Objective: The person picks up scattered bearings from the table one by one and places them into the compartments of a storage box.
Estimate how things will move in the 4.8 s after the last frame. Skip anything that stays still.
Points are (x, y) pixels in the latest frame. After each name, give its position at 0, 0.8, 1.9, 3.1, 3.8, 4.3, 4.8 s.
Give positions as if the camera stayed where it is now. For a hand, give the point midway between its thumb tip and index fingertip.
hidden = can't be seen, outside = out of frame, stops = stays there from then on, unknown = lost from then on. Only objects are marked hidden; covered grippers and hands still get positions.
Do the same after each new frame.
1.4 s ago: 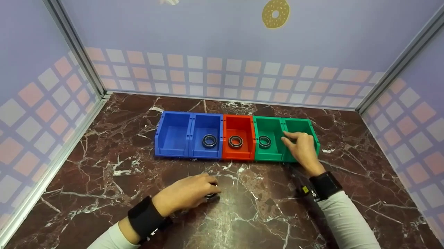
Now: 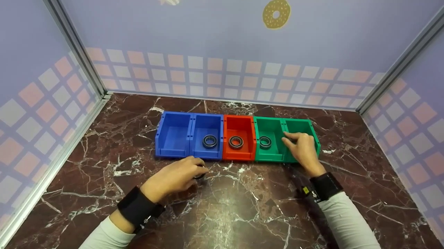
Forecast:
black metal ring bearing: (198, 174) (194, 161) (192, 147) (186, 132) (181, 128) (178, 130) (178, 132)
left hand: (198, 175) (196, 162) (195, 146) (189, 130) (183, 125) (180, 126) (180, 127)

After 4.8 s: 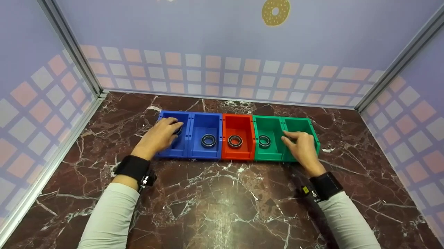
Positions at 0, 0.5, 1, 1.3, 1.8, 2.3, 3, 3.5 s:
black metal ring bearing: (176, 131) (177, 134) (179, 136) (179, 138) stops
left hand: (178, 127) (179, 129) (179, 131) (179, 132) (178, 135) (176, 137) stops

